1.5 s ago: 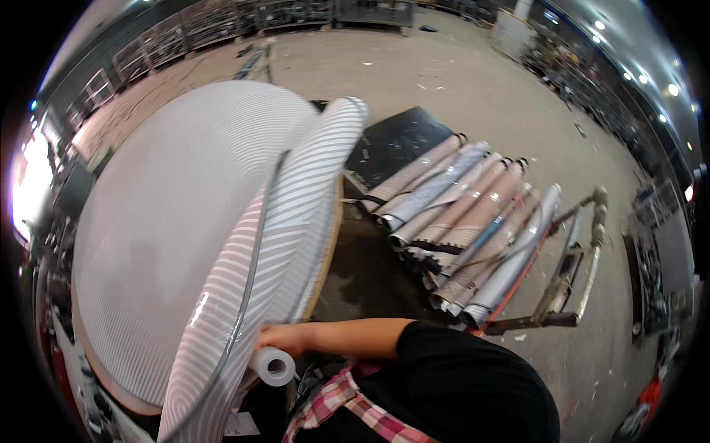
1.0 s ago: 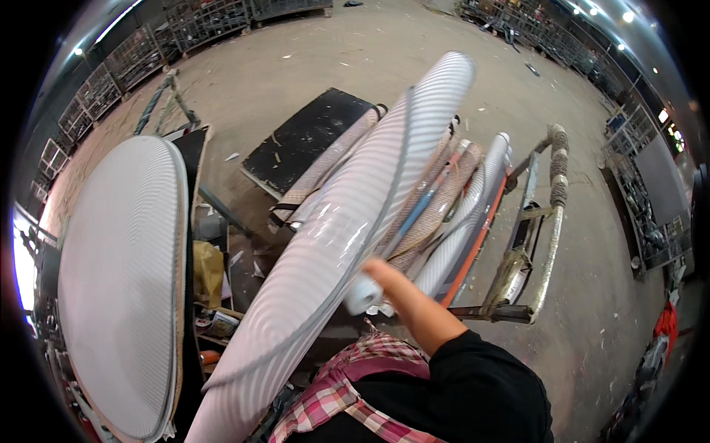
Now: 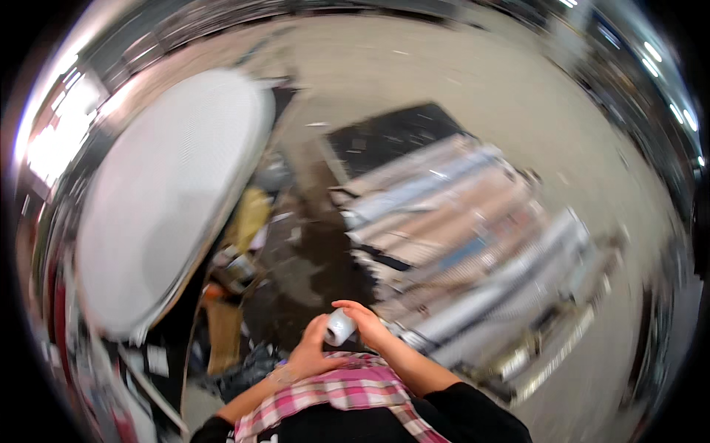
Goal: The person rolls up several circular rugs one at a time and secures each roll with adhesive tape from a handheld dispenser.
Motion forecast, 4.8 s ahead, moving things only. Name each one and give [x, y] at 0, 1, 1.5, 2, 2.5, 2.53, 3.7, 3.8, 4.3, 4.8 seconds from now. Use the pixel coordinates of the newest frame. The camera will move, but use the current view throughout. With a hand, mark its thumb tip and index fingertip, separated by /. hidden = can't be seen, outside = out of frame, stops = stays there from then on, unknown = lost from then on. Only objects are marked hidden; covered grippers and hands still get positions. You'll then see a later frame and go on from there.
roll of clear tape: [338, 328] [200, 368] [150, 374] stops
grey striped round rug: [166, 199] [171, 211] [171, 187] [199, 151] [139, 208] [140, 218] [132, 208] [149, 192] [140, 233] [140, 233]
left hand: [343, 360]/[326, 315] [145, 370]/[135, 369] [104, 301]/[89, 300] [178, 264]/[164, 245] [99, 326]/[102, 312] [99, 330]/[102, 317] [127, 342]/[133, 342] [127, 362]/[130, 361] [159, 398]/[155, 397] [126, 394]/[130, 398]
right hand: [344, 311]/[334, 304] [259, 139]/[269, 139] [236, 46]/[240, 57] [212, 58]/[218, 59] [140, 293]/[130, 290] [143, 300]/[134, 296] [184, 157]/[187, 140] [255, 124]/[261, 111] [169, 209]/[157, 187] [141, 303]/[127, 296]

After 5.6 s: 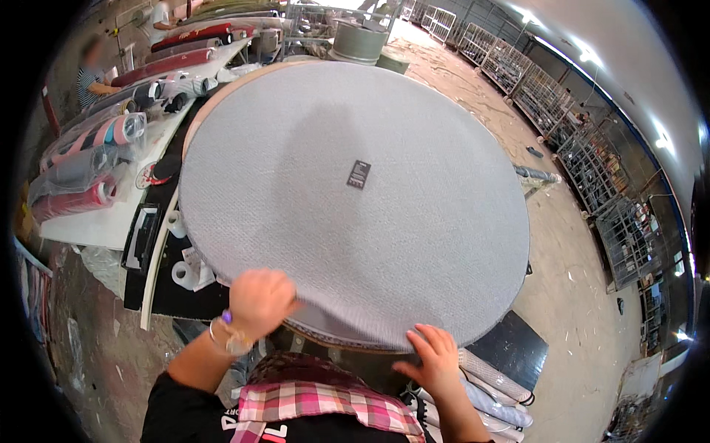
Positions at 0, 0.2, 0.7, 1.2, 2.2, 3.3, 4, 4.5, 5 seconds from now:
grey striped round rug: [355, 199] [360, 202] [353, 210] [353, 202] [344, 202] [366, 154] [364, 191] [328, 285] [320, 215]
left hand: [292, 308]/[287, 294] [311, 269]/[301, 258] [310, 284]/[305, 264] [323, 255]/[312, 241] [340, 205]/[335, 183] [367, 139]/[370, 123] [347, 167]/[354, 157] [317, 282]/[328, 264] [324, 243]/[325, 213]
right hand: [402, 357]/[414, 337] [412, 299]/[420, 295] [408, 306]/[423, 287] [405, 275]/[425, 270] [394, 229]/[412, 197] [389, 155]/[409, 127] [407, 183]/[400, 166] [364, 315]/[374, 273] [367, 226]/[382, 207]

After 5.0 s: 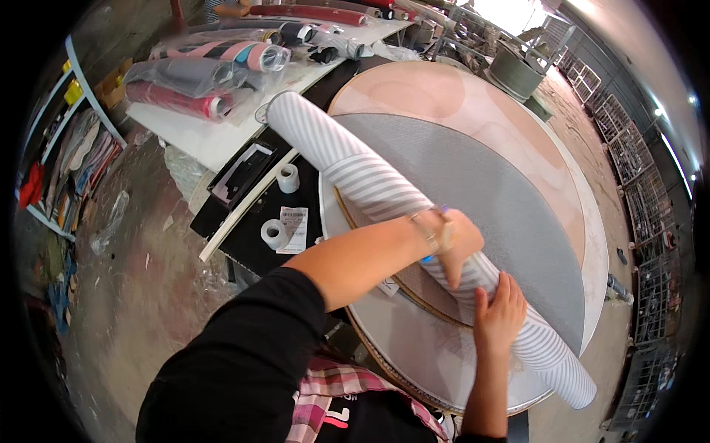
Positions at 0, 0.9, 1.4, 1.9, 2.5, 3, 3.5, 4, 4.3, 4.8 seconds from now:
grey striped round rug: [433, 238] [437, 212] [437, 227] [405, 256] [416, 233] [468, 240] [495, 205] [484, 223] [399, 293] [399, 235]
white shipping label: [293, 229] [293, 229] [298, 230] [332, 118] hidden hidden hidden hidden hidden hidden
left hand: [442, 285]/[455, 254] [297, 227]/[297, 209] [296, 225]/[298, 219] [322, 102]/[323, 111] [290, 109]/[295, 105] [466, 254]/[489, 215] [492, 194]/[519, 170] [484, 194]/[507, 185] [403, 254]/[420, 247] [272, 249]/[268, 219]
right hand: [485, 288]/[506, 276] [521, 251]/[521, 262] [521, 264]/[520, 267] [480, 319]/[510, 305] [508, 271]/[517, 268] [527, 231]/[527, 242] [540, 199]/[540, 208] [539, 211]/[538, 224] [461, 265]/[469, 276] [478, 236]/[473, 251]

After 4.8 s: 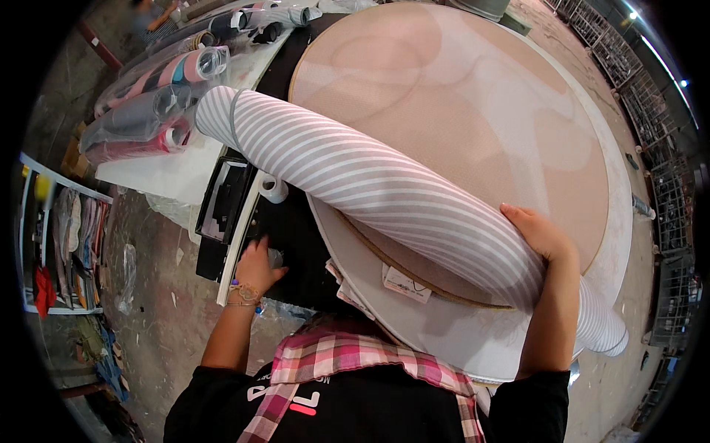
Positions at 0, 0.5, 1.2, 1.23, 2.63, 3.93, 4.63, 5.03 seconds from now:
roll of clear tape: [272, 259] [485, 198] [534, 207] [535, 210] [511, 240] [438, 309] [467, 149] [466, 267]
grey striped round rug: [410, 205] [431, 245] [431, 245] [431, 245] [486, 185] [436, 235] [473, 119] [465, 135]
left hand: [282, 270]/[266, 240] [459, 211]/[480, 156] [536, 193]/[537, 183] [536, 194]/[538, 185] [508, 180]/[514, 158] [455, 276]/[486, 249] [512, 114]/[512, 87] [484, 178]/[492, 157]
right hand: [504, 206]/[499, 218] [510, 245]/[548, 178] [510, 224]/[562, 184] [514, 223]/[562, 185] [505, 216]/[538, 196] [447, 300]/[442, 281] [482, 131]/[474, 137] [478, 233]/[461, 239]

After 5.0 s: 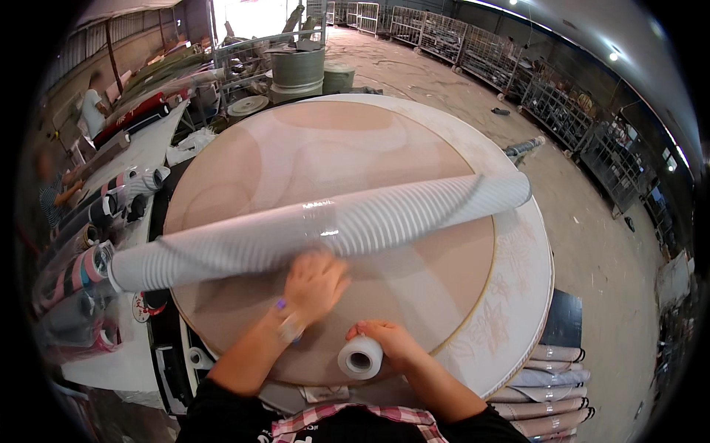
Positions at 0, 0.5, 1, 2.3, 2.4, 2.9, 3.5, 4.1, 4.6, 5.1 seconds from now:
roll of clear tape: [361, 357] [344, 398] outside [321, 432] [271, 414] [236, 409] [231, 413] stops
grey striped round rug: [322, 227] [384, 312] [449, 383] hidden hidden hidden hidden hidden hidden hidden
white shipping label: [324, 393] [324, 393] [324, 393] [324, 393] [324, 393] [324, 393] [365, 436] [409, 372] [387, 377] [282, 401]
beige patterned round rug: [333, 188] [333, 188] [333, 188] [333, 188] [333, 188] [333, 188] [333, 188] [333, 188] [323, 231] [324, 223]
left hand: [336, 276]/[331, 255] [108, 320]/[102, 323] [140, 357]/[140, 342] outside/[315, 430] [288, 429]/[262, 412] [247, 402]/[231, 394] [330, 431]/[332, 426] [392, 404]/[390, 380] [385, 406]/[388, 396] [294, 420]/[298, 414]
right hand: [357, 323]/[347, 335] [364, 372]/[344, 364] outside/[427, 416] [421, 438]/[422, 424] [407, 408]/[411, 389] [391, 361]/[390, 341] [390, 365]/[401, 364] [412, 376]/[394, 371] [470, 311]/[482, 291] [454, 309]/[438, 303]

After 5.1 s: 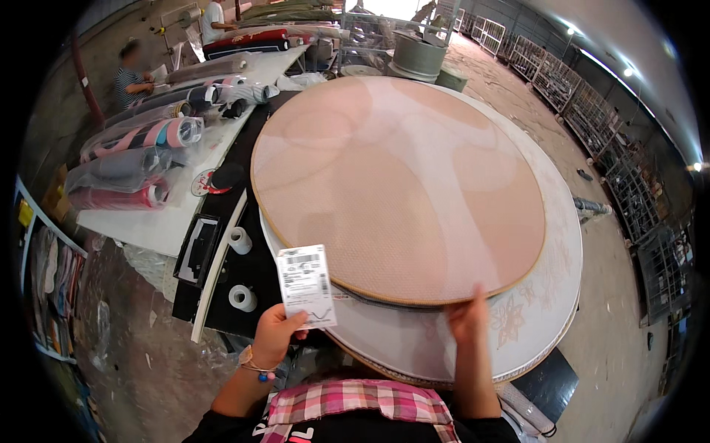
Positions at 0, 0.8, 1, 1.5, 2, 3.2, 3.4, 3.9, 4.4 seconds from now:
white shipping label: [306, 287] [267, 229] [281, 205] [283, 198] [286, 193] [329, 147] [351, 118] [345, 123] [343, 125]
beige patterned round rug: [397, 188] [443, 253] [443, 251] [433, 251] [435, 260] [446, 245] [444, 237] [455, 206] [454, 204]
left hand: [303, 313]/[309, 311] [269, 254]/[272, 250] [282, 233]/[287, 230] [280, 217]/[285, 219] [283, 211]/[288, 212] [321, 155]/[325, 159] [342, 126]/[341, 132] [334, 134]/[337, 133] [330, 134]/[334, 133]
right hand: [483, 284]/[472, 275] [565, 363]/[558, 357] [554, 360]/[553, 356] [570, 355]/[574, 355] [570, 361]/[578, 360] [574, 361]/[572, 358] [576, 361]/[576, 360] [566, 379]/[565, 380] [562, 380]/[561, 379]

